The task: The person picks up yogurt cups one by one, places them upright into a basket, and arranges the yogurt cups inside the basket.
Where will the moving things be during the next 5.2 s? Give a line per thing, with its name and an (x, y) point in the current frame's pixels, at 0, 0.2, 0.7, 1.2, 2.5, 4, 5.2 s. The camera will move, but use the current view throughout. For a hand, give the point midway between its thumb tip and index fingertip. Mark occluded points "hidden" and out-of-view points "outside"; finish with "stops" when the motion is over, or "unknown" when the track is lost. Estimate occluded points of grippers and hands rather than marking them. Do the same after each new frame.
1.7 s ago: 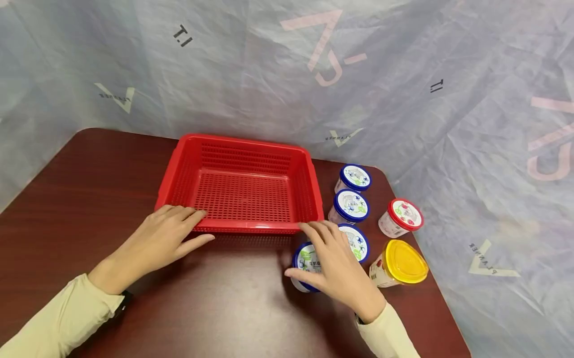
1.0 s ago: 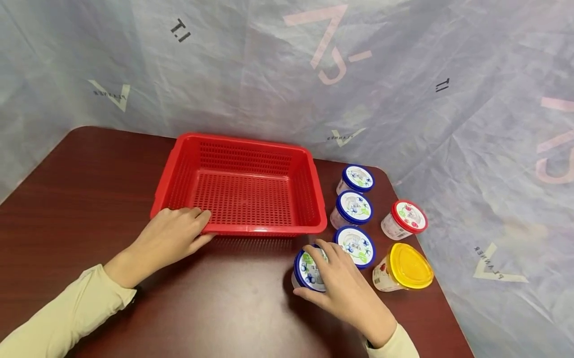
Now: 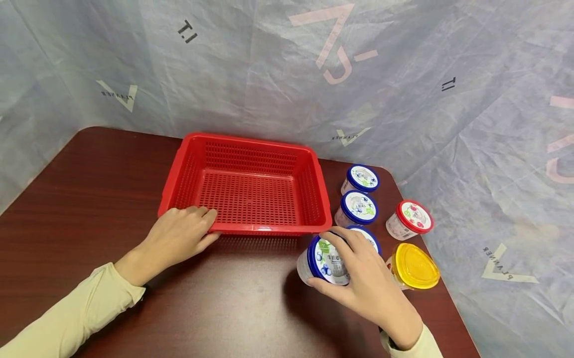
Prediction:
yogurt cup with blue lid: (325, 262) (328, 257) (334, 239) (327, 214) (305, 181) (289, 172) (285, 175)
right hand: (316, 257) (321, 254) (328, 236) (319, 210) (297, 180) (283, 171) (280, 172)

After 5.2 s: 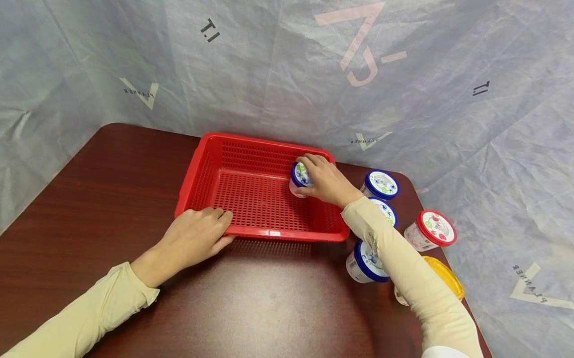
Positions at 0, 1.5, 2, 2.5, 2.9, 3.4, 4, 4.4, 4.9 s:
right hand: (297, 175) (298, 176) (306, 178) (327, 197) (336, 211) (344, 228) (358, 243) (361, 249) (361, 253)

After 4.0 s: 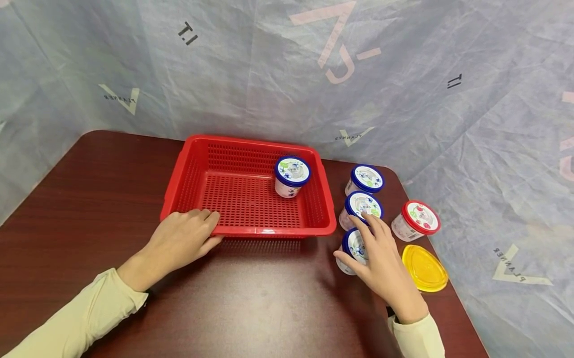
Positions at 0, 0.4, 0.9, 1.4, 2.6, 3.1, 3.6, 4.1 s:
yogurt cup with blue lid: (355, 252) (355, 252) (356, 251) (356, 252) (356, 243) (360, 236) (363, 225) (362, 215)
right hand: (343, 237) (346, 243) (347, 247) (350, 247) (351, 235) (356, 227) (362, 215) (360, 205)

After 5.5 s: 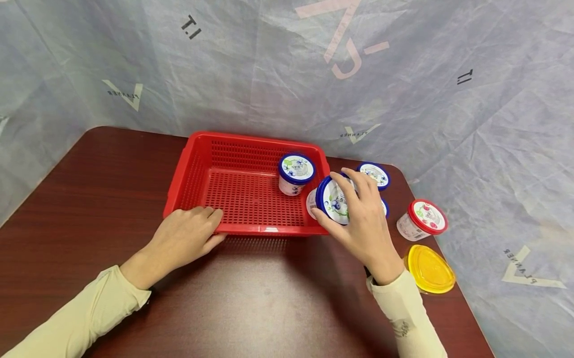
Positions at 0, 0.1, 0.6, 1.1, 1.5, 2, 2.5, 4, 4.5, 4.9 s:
yogurt cup with blue lid: (332, 201) (330, 201) (322, 202) (316, 201) (310, 201) (305, 202) (301, 203) stops
right hand: (322, 194) (320, 195) (311, 196) (305, 197) (299, 196) (293, 197) (290, 199) (300, 215) (324, 225) (343, 234)

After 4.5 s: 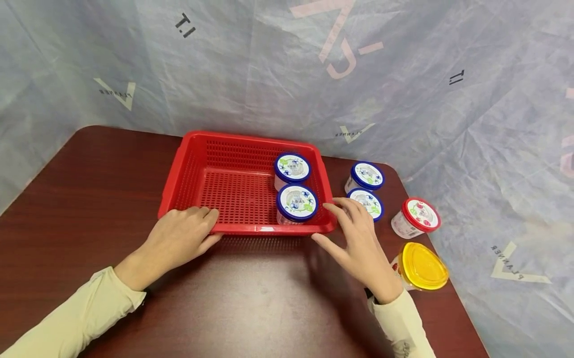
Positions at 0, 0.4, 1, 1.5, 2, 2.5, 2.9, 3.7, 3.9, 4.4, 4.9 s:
yogurt cup with yellow lid: (419, 267) (419, 267) (419, 267) (419, 267) (419, 267) (412, 266) (411, 264) (410, 261) (407, 256) (399, 238) (381, 217)
right hand: (320, 224) (339, 233) (367, 237) (389, 239) (404, 242) (411, 245) (409, 245) (410, 243) (407, 240) (397, 223) (378, 202)

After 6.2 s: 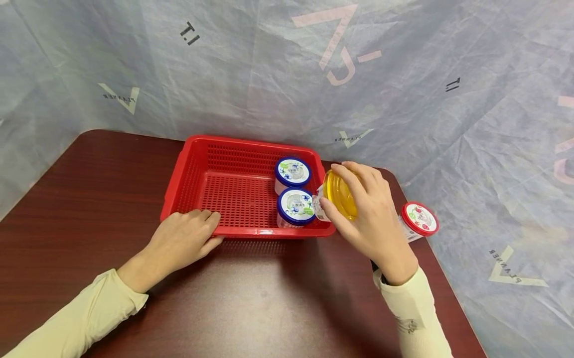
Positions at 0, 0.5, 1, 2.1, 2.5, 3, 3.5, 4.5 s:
yogurt cup with yellow lid: (337, 197) (323, 185) (309, 176) (287, 170) (282, 167) (273, 168) (261, 165) (254, 165)
right hand: (329, 185) (313, 174) (298, 169) (275, 159) (272, 156) (259, 157) (247, 156) (241, 156)

